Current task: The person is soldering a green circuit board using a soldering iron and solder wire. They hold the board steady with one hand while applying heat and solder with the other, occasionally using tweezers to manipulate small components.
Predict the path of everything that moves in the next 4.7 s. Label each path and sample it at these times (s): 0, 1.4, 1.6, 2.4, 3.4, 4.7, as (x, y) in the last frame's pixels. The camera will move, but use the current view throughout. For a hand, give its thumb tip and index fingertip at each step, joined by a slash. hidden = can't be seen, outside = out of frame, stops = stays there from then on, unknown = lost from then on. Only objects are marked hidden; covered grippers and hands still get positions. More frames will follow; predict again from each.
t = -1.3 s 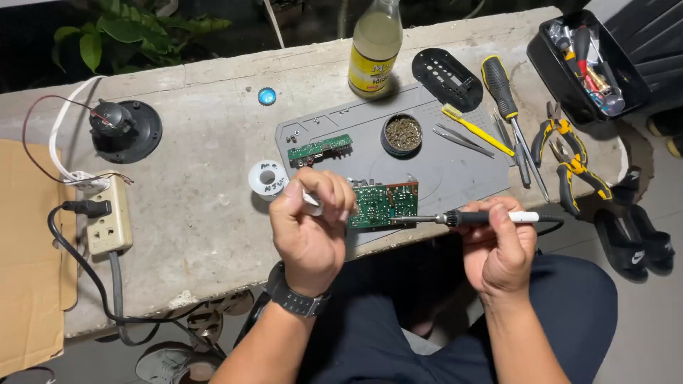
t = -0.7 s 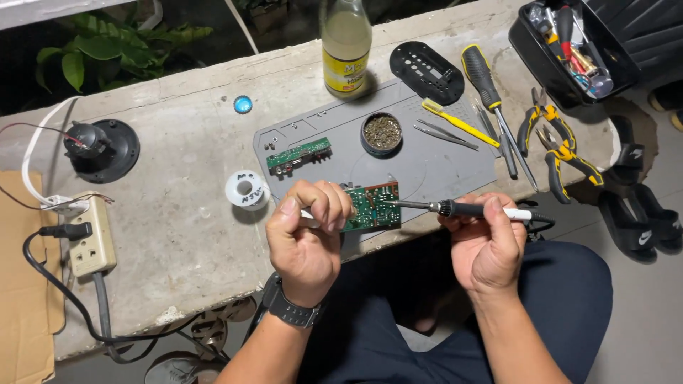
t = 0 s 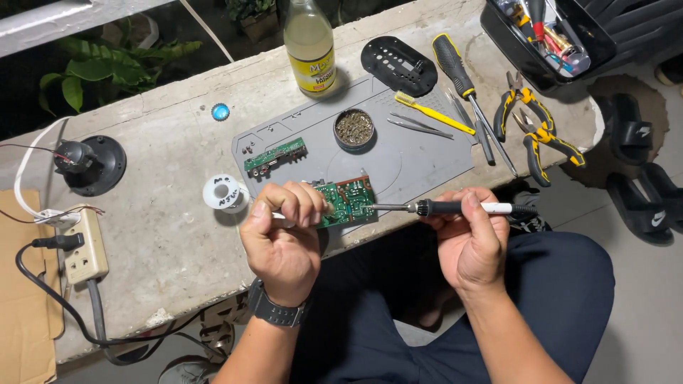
black and white soldering iron: (448, 208) (420, 221) (420, 221) (413, 221) (408, 220) (403, 220)
flux syringe: (285, 218) (262, 224) (265, 223) stops
left hand: (265, 205)/(288, 227) (228, 214)/(255, 232) (228, 212)/(255, 231) (231, 210)/(258, 230) (235, 209)/(260, 230) (236, 212)/(261, 233)
right hand: (472, 194)/(463, 198) (443, 210)/(437, 211) (442, 212)/(436, 212) (432, 211)/(428, 211) (417, 212)/(416, 211) (409, 212)/(410, 211)

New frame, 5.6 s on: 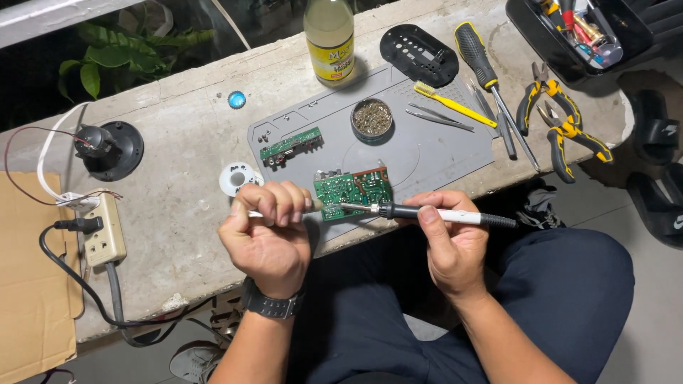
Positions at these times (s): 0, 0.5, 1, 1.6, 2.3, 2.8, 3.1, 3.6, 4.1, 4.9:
flux syringe: (280, 215) (273, 215) (278, 213) (280, 214) (283, 215) (280, 216) (257, 195) (214, 222) (177, 219) (176, 229)
thin solder wire strand: hidden hidden hidden hidden hidden hidden hidden (288, 213) (288, 213) (277, 203)
left hand: (240, 204)/(267, 224) (234, 204)/(261, 224) (249, 201)/(276, 221) (251, 201)/(277, 222) (256, 201)/(283, 224) (244, 202)/(275, 220) (244, 194)/(235, 180) (215, 206)/(215, 196) (185, 217)/(173, 205) (269, 223)/(271, 215)

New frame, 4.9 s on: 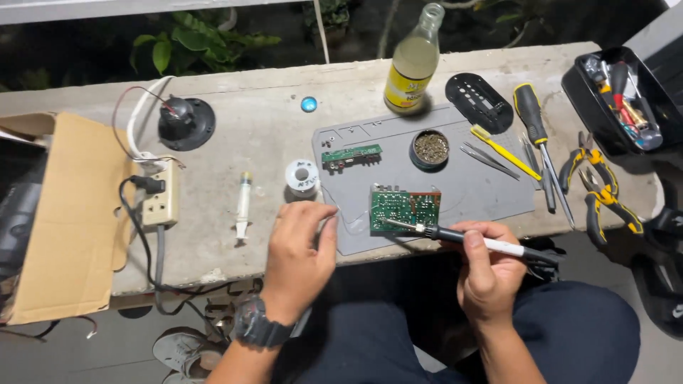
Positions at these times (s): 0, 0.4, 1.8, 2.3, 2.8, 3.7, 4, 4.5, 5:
left hand: (328, 220)/(333, 213) (355, 220)/(354, 213) (364, 219)/(364, 228) stops

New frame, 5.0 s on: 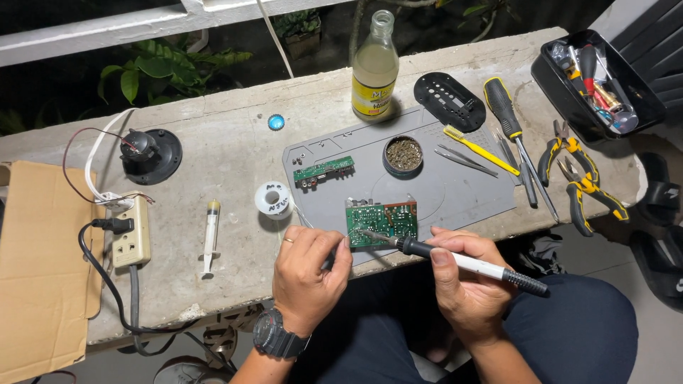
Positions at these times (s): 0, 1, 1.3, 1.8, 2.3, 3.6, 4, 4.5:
black and white soldering iron: (442, 255) (444, 253) (443, 251) (443, 247) (446, 247) (453, 248) (452, 249) (540, 227)
left hand: (344, 238)/(343, 246) (334, 244)/(339, 233) (336, 238)/(335, 232) (337, 243)/(338, 241) stops
right hand: (437, 251)/(444, 248) (440, 249)/(446, 247) (442, 246)/(447, 245) (445, 241)/(447, 242) (448, 240)/(449, 241) (451, 255)/(464, 242) (448, 259)/(461, 241) (537, 233)/(556, 227)

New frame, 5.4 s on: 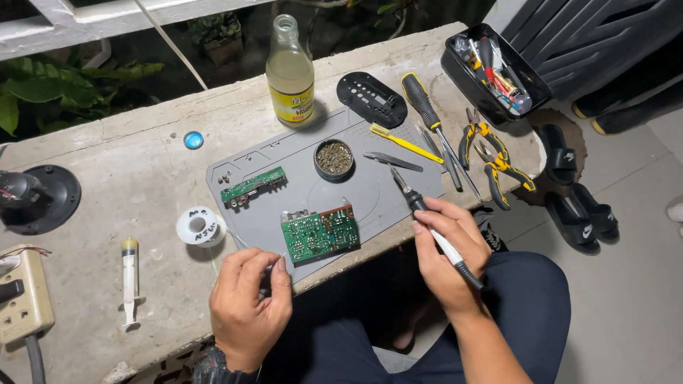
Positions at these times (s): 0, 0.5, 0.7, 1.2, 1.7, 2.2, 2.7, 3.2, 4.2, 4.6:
black and white soldering iron: (429, 221) (426, 216) (431, 217) (472, 208) (515, 217) (522, 219) (424, 191) (398, 178) (478, 220) (492, 220)
metal tweezers: (394, 161) (392, 162) (392, 163) (390, 163) (335, 183) (262, 209) (161, 246) (249, 212) (377, 174) (381, 170)
thin solder wire strand: (241, 242) (242, 242) (242, 242) hidden hidden hidden (258, 251) stops
left hand: (277, 261)/(274, 258) (278, 261)/(275, 258) (278, 261)/(275, 258) (264, 234)/(266, 217) (381, 159)/(378, 164) (393, 155)/(385, 154) (177, 266)/(167, 222) (259, 216)/(257, 199) (382, 177)/(380, 175) (383, 175)/(379, 178)
right hand: (418, 221)/(417, 213) (416, 214)/(417, 203) (423, 216)/(424, 207) (471, 206)/(475, 199) (515, 209)/(515, 202) (526, 215)/(526, 207) (413, 190)/(415, 179) (382, 178)/(386, 166) (465, 215)/(479, 210) (481, 211)/(489, 206)

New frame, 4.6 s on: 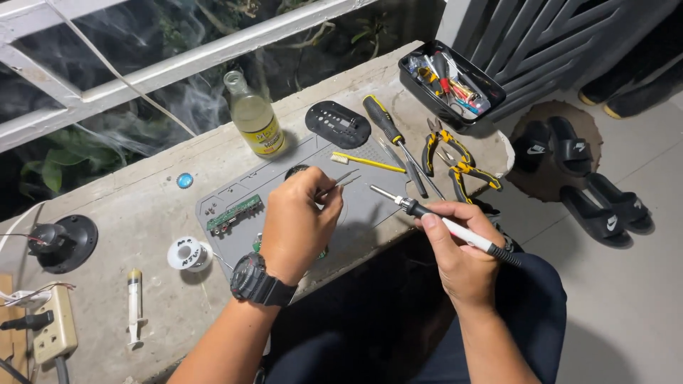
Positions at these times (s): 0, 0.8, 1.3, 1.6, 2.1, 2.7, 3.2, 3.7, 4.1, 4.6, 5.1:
black and white soldering iron: (438, 220) (438, 217) (424, 224) (405, 233) (397, 238) (440, 218) (465, 209) (360, 177) (349, 181) (372, 192) (373, 249)
metal tweezers: (332, 186) (329, 191) (326, 191) (326, 193) (320, 191) (340, 202) (361, 199) (340, 216) stops
thin solder wire strand: (224, 265) (224, 265) (224, 265) (224, 265) (224, 265) (224, 265) (224, 265) (224, 265) (218, 265) (237, 248) (218, 275)
left hand: (335, 190)/(331, 193) (331, 194)/(325, 203) (329, 193)/(323, 200) (328, 193)/(323, 198) (323, 192)/(317, 201) (344, 205)/(333, 208) (361, 224)/(361, 217) (193, 286)/(195, 277) (251, 290)/(248, 281) (239, 251)/(244, 245) (250, 287)/(251, 282)
right hand: (426, 212)/(435, 207) (434, 207)/(434, 210) (411, 219)/(423, 214) (387, 230)/(397, 222) (387, 238)/(386, 238) (426, 216)/(437, 210) (464, 199)/(469, 198) (345, 181)/(352, 175) (333, 184)/(340, 179) (359, 191)/(365, 178) (373, 246)/(370, 242)

